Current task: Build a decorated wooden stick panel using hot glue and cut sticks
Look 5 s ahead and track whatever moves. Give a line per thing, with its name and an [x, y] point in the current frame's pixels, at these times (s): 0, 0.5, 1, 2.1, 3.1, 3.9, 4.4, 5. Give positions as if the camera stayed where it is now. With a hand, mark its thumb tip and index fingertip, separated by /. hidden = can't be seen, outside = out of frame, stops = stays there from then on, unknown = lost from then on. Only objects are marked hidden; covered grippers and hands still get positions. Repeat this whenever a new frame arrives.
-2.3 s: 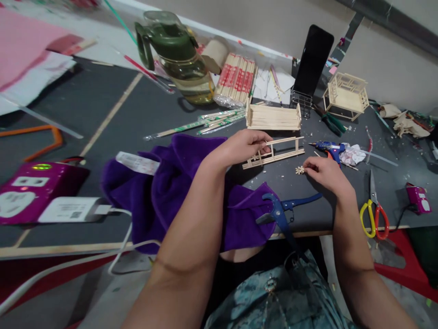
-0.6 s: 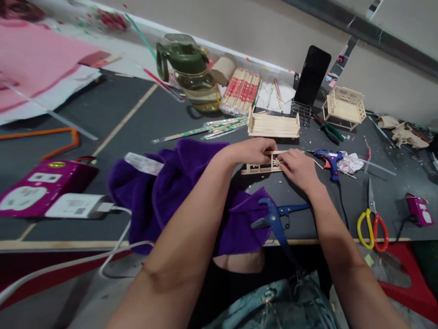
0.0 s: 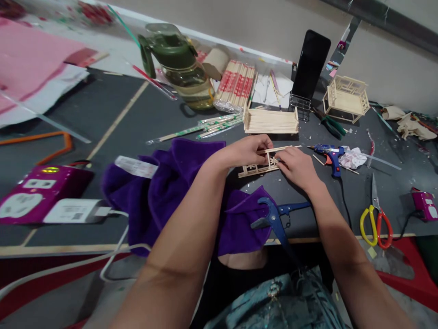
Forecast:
small wooden star ornament: [274, 161] [274, 161] [274, 161] [274, 162] [273, 161] [275, 161] [275, 161] [287, 153]
short cut wooden stick: [318, 160] [318, 160] [318, 160] [317, 157] [306, 163] hidden hidden hidden
left hand: [268, 164]/[270, 152] [273, 165]/[272, 155] [274, 163]/[273, 155] [273, 162]/[273, 154] [272, 162]/[273, 155] [272, 163]/[274, 156] [277, 161]/[275, 157] [276, 128]/[278, 136]
right hand: [275, 161]/[275, 162] [275, 162]/[274, 162] [276, 162]/[274, 163] [324, 156]/[321, 158] [315, 157]/[311, 159] [281, 163]/[279, 159] [280, 162]/[280, 163] [288, 156]/[287, 159]

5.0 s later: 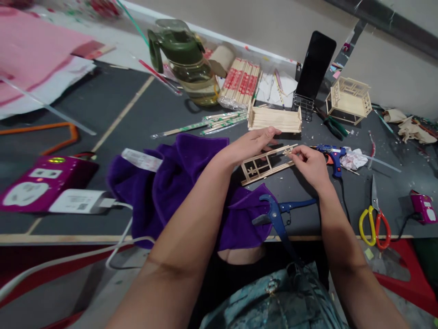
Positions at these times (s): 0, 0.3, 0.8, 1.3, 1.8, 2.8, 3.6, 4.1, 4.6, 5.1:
small wooden star ornament: [289, 152] [289, 149] [291, 156] [295, 156] [295, 155] [295, 155] [278, 165] stops
left hand: [280, 127]/[281, 135] [279, 127]/[280, 137] [278, 124]/[281, 138] [239, 94]/[233, 70] [239, 94]/[211, 68] [272, 148]/[270, 150] [275, 155]/[273, 158] [279, 158]/[279, 158] stops
right hand: [291, 155]/[289, 157] [290, 152]/[289, 155] [291, 157]/[294, 160] [296, 158]/[297, 159] [296, 157]/[297, 159] [297, 157]/[298, 159] [283, 164]/[280, 168] stops

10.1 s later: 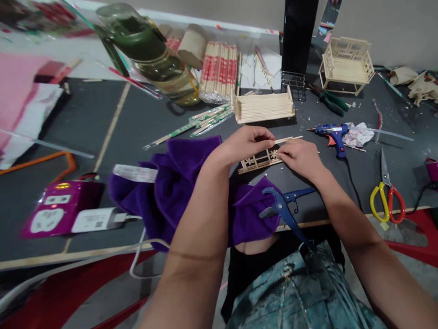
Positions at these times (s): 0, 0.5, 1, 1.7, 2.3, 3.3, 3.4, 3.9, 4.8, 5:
small wooden star ornament: [274, 155] [273, 156] [273, 156] [272, 156] [273, 156] [277, 152] [277, 151] [280, 149] [284, 144] [282, 132]
left hand: [275, 144]/[274, 146] [276, 149]/[278, 145] [275, 150]/[277, 145] [275, 153]/[277, 146] [274, 152]/[277, 145] [273, 151]/[278, 144] [273, 151]/[278, 144] [276, 142]/[278, 142] [284, 147]/[283, 148] [282, 131]/[279, 131]
right hand: [277, 153]/[278, 157] [277, 153]/[279, 159] [277, 153]/[279, 159] [276, 153]/[278, 159] [287, 143]/[284, 146] [283, 149]/[281, 151] [283, 149]/[281, 151] [286, 148]/[283, 152] [290, 141]/[287, 145] [334, 121]/[329, 125]

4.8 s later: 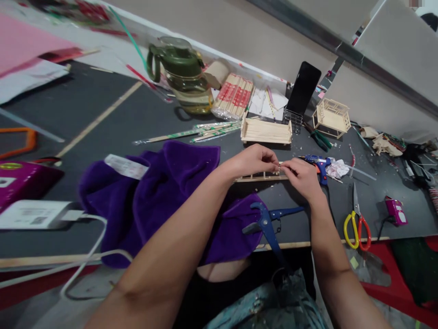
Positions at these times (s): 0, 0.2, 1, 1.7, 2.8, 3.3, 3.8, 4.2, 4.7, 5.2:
small wooden star ornament: [279, 167] [281, 157] [269, 139] [273, 140] [274, 138] [274, 139] [274, 139] [268, 137] [268, 140] [277, 154]
blue hot glue gun: [319, 164] [316, 161] [333, 149] [318, 155] hidden [310, 155] [316, 153] [349, 157] [358, 170] [339, 176]
left hand: [279, 169]/[278, 170] [281, 156]/[278, 155] [272, 134]/[266, 138] [272, 138]/[269, 140] [271, 137]/[268, 139] [272, 137]/[268, 139] [275, 137]/[268, 139] [273, 135]/[265, 138] [272, 138]/[266, 137] [277, 152]/[276, 150]
right hand: [285, 165]/[280, 169] [321, 155]/[316, 158] [326, 163]/[331, 163] [301, 162]/[302, 163] unknown

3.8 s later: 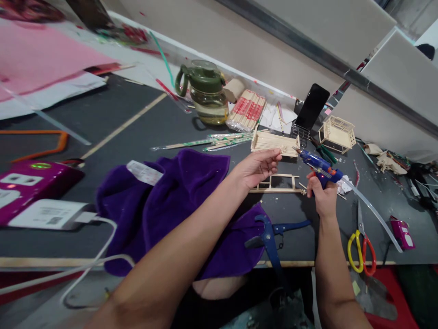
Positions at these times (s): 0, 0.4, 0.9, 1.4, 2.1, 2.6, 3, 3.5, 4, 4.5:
small wooden star ornament: [283, 153] [278, 150] [278, 154] [285, 167] [289, 180] [277, 183] stops
blue hot glue gun: [323, 169] [354, 173] [363, 187] [344, 192] stops
left hand: [284, 151]/[277, 153] [282, 149]/[275, 151] [281, 152]/[275, 151] [286, 166]/[284, 164] [268, 170]/[272, 170] [266, 173]/[265, 174] [268, 172]/[271, 172] stops
right hand: [309, 176]/[309, 179] [345, 173]/[349, 179] [354, 189]/[351, 196] [317, 175]/[313, 180] [290, 180]/[290, 185] [282, 183]/[280, 188] [283, 180]/[280, 185] [283, 179]/[280, 182] [281, 180]/[278, 182] [280, 181]/[278, 183]

